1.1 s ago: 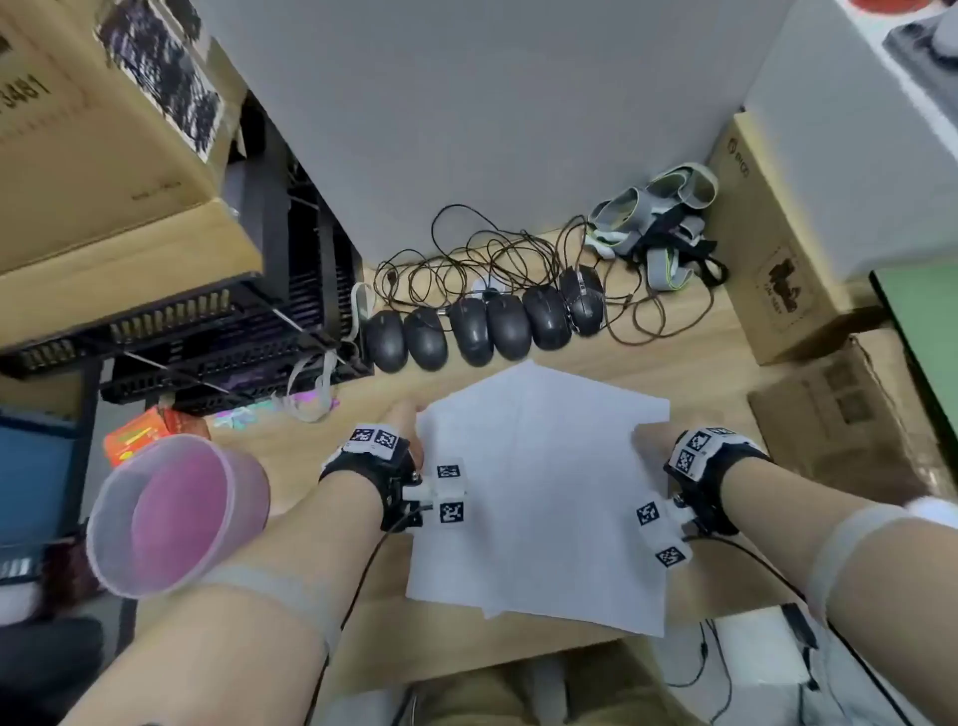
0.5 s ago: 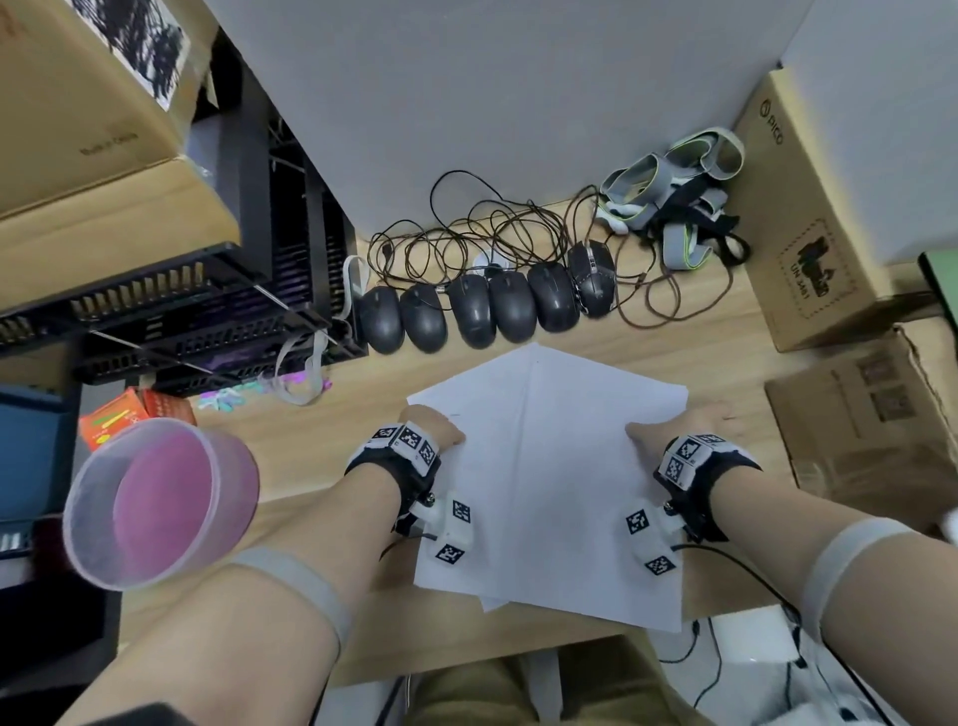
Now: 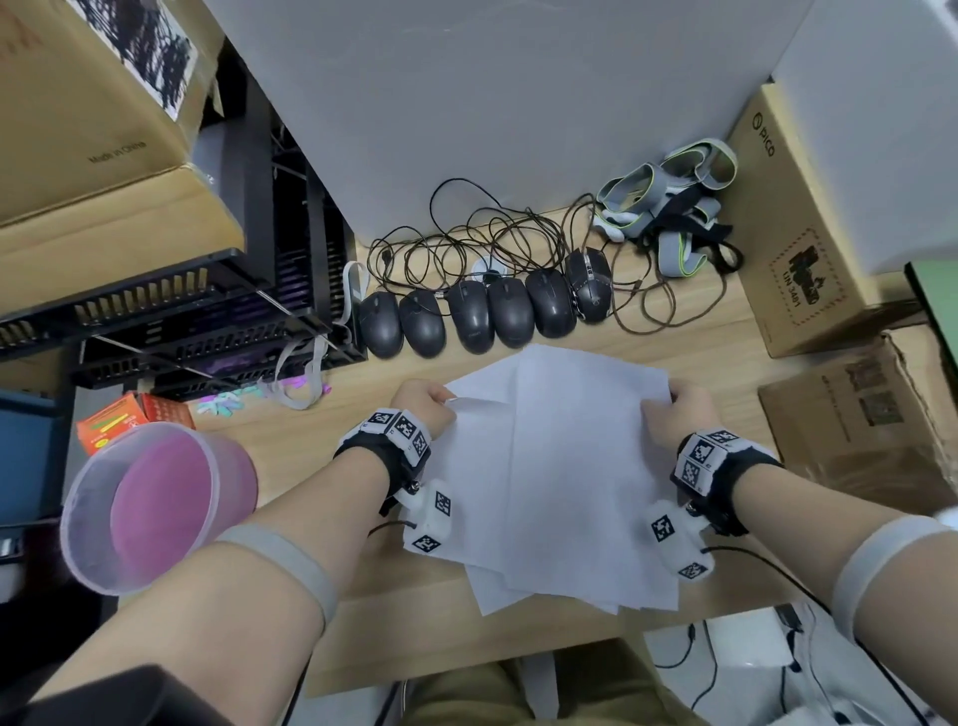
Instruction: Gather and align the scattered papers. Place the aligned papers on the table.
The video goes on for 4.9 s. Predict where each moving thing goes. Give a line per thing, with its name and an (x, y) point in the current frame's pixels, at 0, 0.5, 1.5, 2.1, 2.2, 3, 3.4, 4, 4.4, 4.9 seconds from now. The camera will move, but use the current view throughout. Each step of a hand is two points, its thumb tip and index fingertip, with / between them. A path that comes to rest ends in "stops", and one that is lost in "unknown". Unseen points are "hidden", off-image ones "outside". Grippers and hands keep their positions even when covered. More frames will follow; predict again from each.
stack of white paper sheets: (551, 479) (554, 475) (532, 492) (549, 530) (549, 534) (523, 502) (514, 509) (488, 318) (485, 355) (485, 358)
left hand: (445, 414)/(461, 409) (414, 386)/(435, 386) (445, 369)/(441, 374) (462, 474)/(439, 441) (462, 473)/(447, 442) (462, 460)/(448, 451) (476, 447)/(439, 437) (439, 342)/(422, 320) (437, 378)/(418, 355) (435, 394)/(426, 362)
right hand: (657, 406)/(650, 409) (669, 354)/(660, 356) (578, 401)/(574, 375) (581, 452)/(585, 440) (581, 458)/(582, 446) (574, 431)/(575, 432) (554, 448)/(559, 440) (542, 329)/(557, 293) (548, 376)/(557, 336) (560, 383)/(563, 358)

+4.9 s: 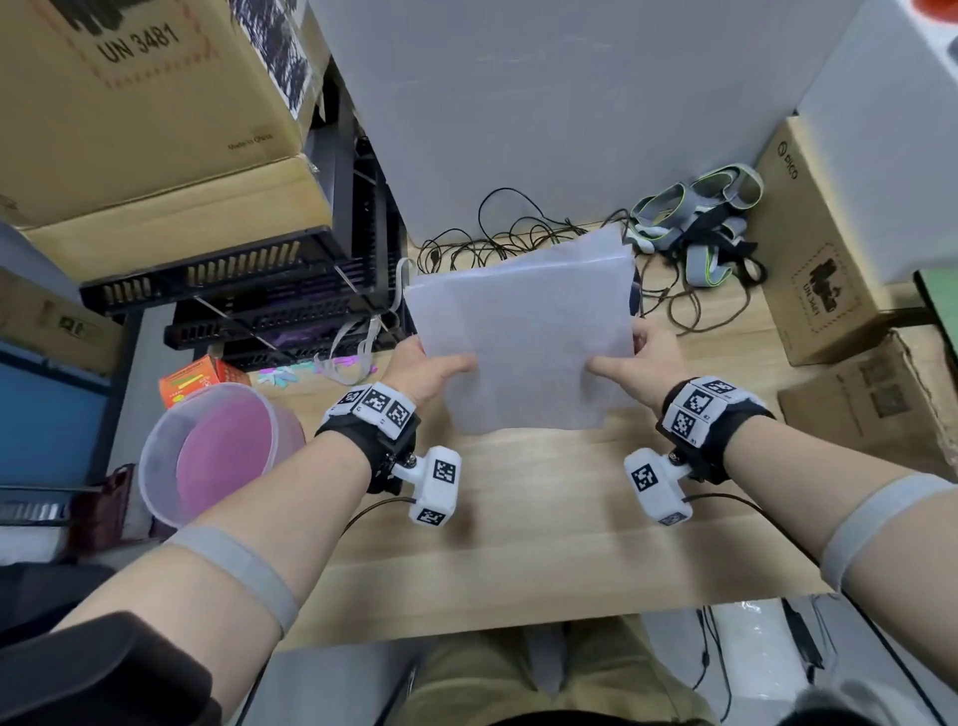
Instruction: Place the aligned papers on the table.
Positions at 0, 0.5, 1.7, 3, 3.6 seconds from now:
stack of white paper sheets: (525, 337) (536, 361) (539, 357) (632, 448) (705, 437)
left hand: (480, 364)/(472, 338) (478, 382)/(476, 350) (480, 376)/(479, 351) (569, 452)/(569, 465) (635, 445)/(634, 463)
right hand: (591, 364)/(595, 342) (595, 374)/(595, 347) (599, 376)/(599, 355) (711, 446)/(700, 444) (719, 444)/(725, 434)

